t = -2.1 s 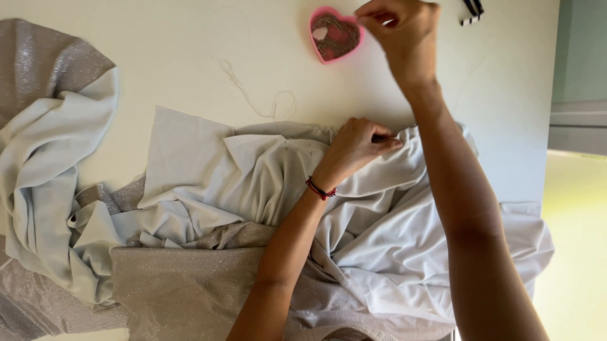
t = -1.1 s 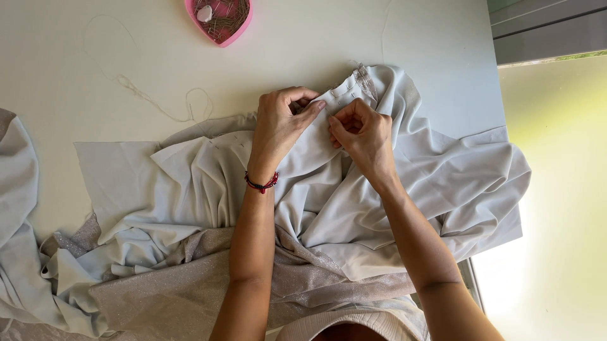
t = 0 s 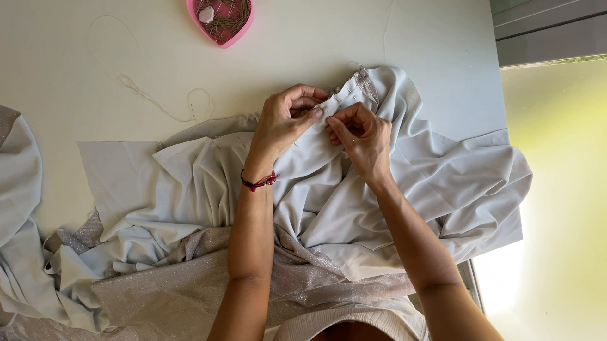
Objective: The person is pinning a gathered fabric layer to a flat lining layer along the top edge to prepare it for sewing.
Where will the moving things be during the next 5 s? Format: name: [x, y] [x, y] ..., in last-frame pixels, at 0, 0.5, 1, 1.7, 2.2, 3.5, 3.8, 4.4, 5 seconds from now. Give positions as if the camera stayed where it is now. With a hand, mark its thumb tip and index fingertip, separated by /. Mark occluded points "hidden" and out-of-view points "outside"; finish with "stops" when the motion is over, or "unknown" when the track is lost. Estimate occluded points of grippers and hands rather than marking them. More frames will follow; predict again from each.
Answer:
light grey gathered fabric with lining: [318, 187] [317, 188] [313, 189] [309, 192] [306, 195] [306, 186] stops
left hand: [321, 112]/[328, 97] [320, 111]/[325, 92] [312, 114]/[323, 92] [297, 144]/[294, 141] [289, 147]/[290, 156] [290, 138]/[285, 140] [298, 132]/[289, 133] [296, 140]/[281, 134] [308, 152]/[288, 148]
right hand: [331, 119]/[335, 124] [331, 120]/[336, 122] [329, 125]/[341, 103] [312, 141]/[312, 125] [300, 144]/[301, 133] [305, 122]/[304, 119] [304, 126]/[304, 123] [305, 117]/[305, 119] [306, 126]/[312, 120]

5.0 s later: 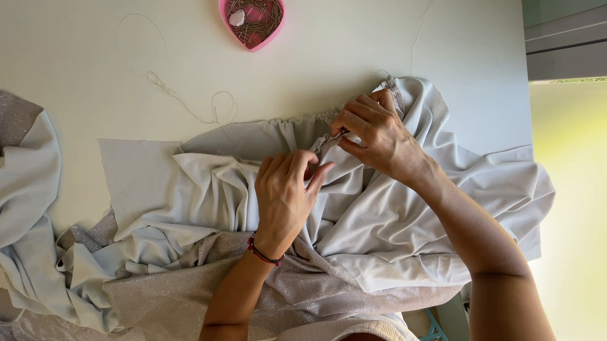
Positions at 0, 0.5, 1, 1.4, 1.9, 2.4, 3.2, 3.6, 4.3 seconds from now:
metal sewing pin: hidden hidden hidden hidden hidden hidden hidden [252, 15] [307, 61]
left hand: [332, 163]/[312, 158] [324, 151]/[316, 154] [318, 155]/[314, 159] [311, 149]/[307, 146] [320, 135]/[321, 128] [314, 128]/[314, 128] stops
right hand: [330, 136]/[337, 130] [329, 140]/[337, 133] [326, 143]/[329, 135] [324, 142]/[328, 138] [325, 133]/[328, 127] [262, 24]/[263, 16] [256, 24]/[244, 14] [252, 14]/[255, 20] [306, 62]/[306, 65]

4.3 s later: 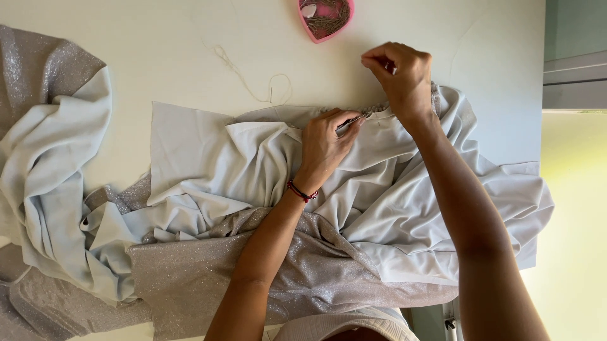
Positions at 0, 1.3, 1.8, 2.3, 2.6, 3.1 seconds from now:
metal sewing pin: [362, 59] hidden hidden [522, 34] hidden hidden

